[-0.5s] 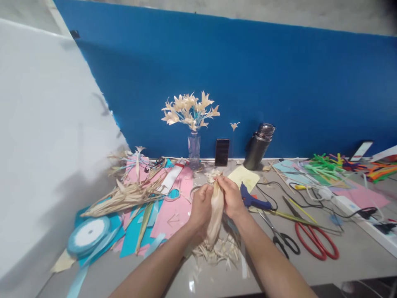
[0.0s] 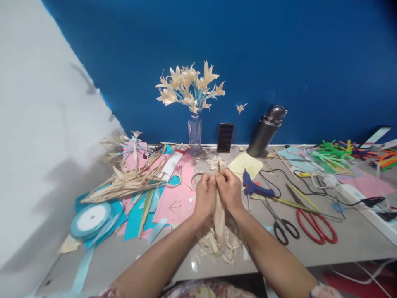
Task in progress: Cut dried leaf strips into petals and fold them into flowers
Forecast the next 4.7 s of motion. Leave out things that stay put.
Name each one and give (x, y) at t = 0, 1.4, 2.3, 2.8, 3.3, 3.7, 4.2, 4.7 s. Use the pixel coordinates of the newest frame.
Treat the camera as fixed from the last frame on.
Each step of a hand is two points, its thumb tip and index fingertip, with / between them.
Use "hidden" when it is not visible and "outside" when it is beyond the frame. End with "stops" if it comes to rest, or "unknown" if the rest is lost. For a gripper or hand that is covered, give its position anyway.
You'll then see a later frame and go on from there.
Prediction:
large dried corn husk leaf: (219, 211) (211, 205) (217, 186) (209, 185) (219, 177) (211, 180) (211, 177) (197, 178)
left hand: (214, 176)/(215, 184) (209, 168)/(209, 180) (216, 173)/(214, 182) (206, 166)/(204, 178) (208, 166)/(208, 173) (216, 175)/(215, 175) (218, 180)/(215, 180) unknown
right hand: (218, 173)/(222, 183) (214, 173)/(212, 183) (226, 165)/(223, 176) (216, 173)/(217, 184) (227, 168)/(227, 179) (217, 176)/(218, 182) (216, 182)/(219, 186) (221, 173)/(222, 177)

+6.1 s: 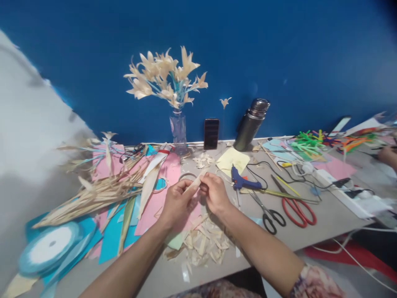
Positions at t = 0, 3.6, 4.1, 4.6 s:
small dried corn husk strip: (194, 187) (200, 177) (207, 178) (214, 184)
thin wooden stick: hidden (263, 180) (201, 183) (204, 186)
left hand: (202, 184)/(198, 190) (198, 181)/(190, 196) (202, 182)/(194, 195) (211, 191)/(205, 199)
right hand: (200, 178)/(206, 183) (268, 182)/(262, 177) (206, 186)/(207, 200) (209, 184)/(212, 207)

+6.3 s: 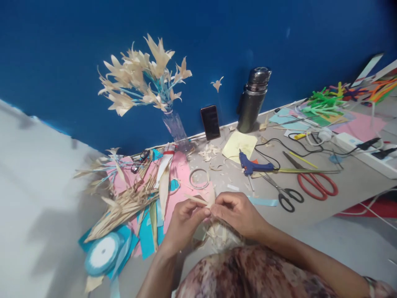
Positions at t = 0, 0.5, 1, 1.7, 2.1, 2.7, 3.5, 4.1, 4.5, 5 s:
small dried corn husk strip: (210, 200) (201, 205) (210, 206) (193, 205) (212, 205) (216, 216) (203, 203) (215, 208) (220, 213) (198, 220)
thin wooden stick: (208, 206) (246, 184) (216, 215) (254, 186) (214, 212) (214, 215) (243, 220) (217, 216) (218, 210) (280, 185)
left hand: (211, 210)/(211, 214) (202, 210)/(199, 220) (211, 212)/(211, 222) (190, 214)/(186, 222) (211, 216)/(212, 219) (217, 220)/(217, 226) (199, 211)/(200, 218) (217, 215)/(216, 225) (219, 219)/(218, 228) (196, 222)/(189, 237)
right hand: (210, 208)/(219, 219) (240, 187)/(246, 200) (211, 213)/(215, 225) (251, 169)/(243, 190) (216, 209)/(219, 224) (218, 213)/(227, 235) (230, 191)/(224, 207) (218, 210)/(226, 230) (222, 208)/(231, 230) (277, 172)/(274, 190)

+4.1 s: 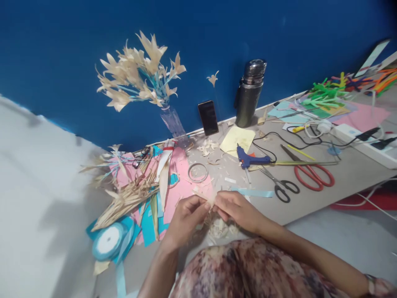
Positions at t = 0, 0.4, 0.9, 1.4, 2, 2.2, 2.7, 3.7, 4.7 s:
small dried corn husk strip: (210, 198) (215, 202) (194, 209) (212, 178) (215, 185) (217, 190) (218, 194) (213, 202) (215, 189)
thin wooden stick: (212, 204) (212, 200) (271, 175) (236, 188) (211, 208) (214, 200) (214, 203) (211, 205) (212, 197)
left hand: (211, 204)/(211, 214) (213, 207)/(213, 216) (191, 210)/(185, 224) (174, 196)/(173, 195) (212, 198)/(213, 207) (212, 197)/(211, 211) (217, 209)/(222, 221) (211, 208)/(212, 214) (210, 199)/(209, 205)
right hand: (212, 199)/(220, 217) (216, 197)/(225, 217) (269, 162)/(266, 179) (219, 189)/(222, 195) (219, 198)/(221, 211) (217, 202)/(223, 217) (216, 198)/(221, 223) (212, 204)/(215, 221) (216, 201)/(218, 214)

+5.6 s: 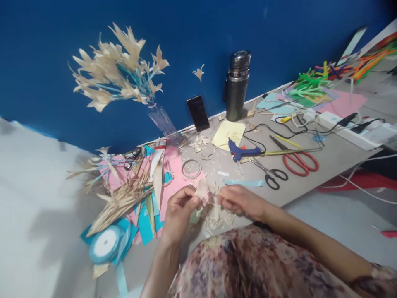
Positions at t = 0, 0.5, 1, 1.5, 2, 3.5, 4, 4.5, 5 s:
small dried corn husk strip: (202, 191) (203, 194) (210, 192) (213, 196) (213, 196) (211, 190) (218, 207) (210, 197) (186, 189)
thin wooden stick: (217, 197) (211, 199) (208, 196) (225, 190) (223, 184) (220, 187) (224, 200) (226, 180) (231, 187)
left hand: (198, 198)/(197, 203) (202, 197)/(194, 179) (212, 198)/(210, 204) (208, 202)/(205, 209) (214, 206)/(215, 199) (205, 198)/(203, 205) (209, 212)/(207, 219) (208, 202)/(205, 210) (194, 197)/(193, 194)
right hand: (224, 183)/(222, 200) (213, 196)/(212, 209) (209, 193)/(216, 212) (224, 181)/(235, 200) (223, 180)/(227, 199) (226, 184)/(221, 197) (224, 188)/(236, 210) (214, 190)/(220, 194) (204, 202)/(208, 188)

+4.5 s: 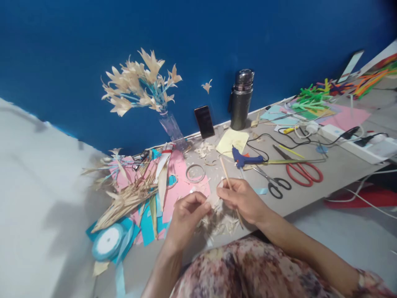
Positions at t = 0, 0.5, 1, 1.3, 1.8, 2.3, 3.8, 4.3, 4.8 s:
small dried corn husk strip: (213, 198) (191, 188) (208, 203) (221, 202) (203, 175) (219, 186) (225, 195) (223, 201) (202, 184)
thin wooden stick: (229, 183) (233, 189) (230, 192) (228, 180) (233, 182) (214, 190) (219, 200) (246, 193) (289, 119)
left hand: (211, 203)/(207, 211) (198, 195)/(198, 193) (197, 196)/(201, 192) (213, 207)/(210, 205) (200, 182)/(199, 187) (214, 189)/(213, 196) (220, 203)/(220, 203) (207, 206)/(203, 212) (199, 188)/(199, 194)
right hand: (217, 190)/(223, 196) (208, 201)/(212, 189) (222, 209)/(227, 210) (235, 197)/(241, 195) (234, 180)/(234, 190) (214, 188)/(221, 211) (217, 202)/(230, 218) (247, 183)/(255, 206) (289, 122)/(285, 130)

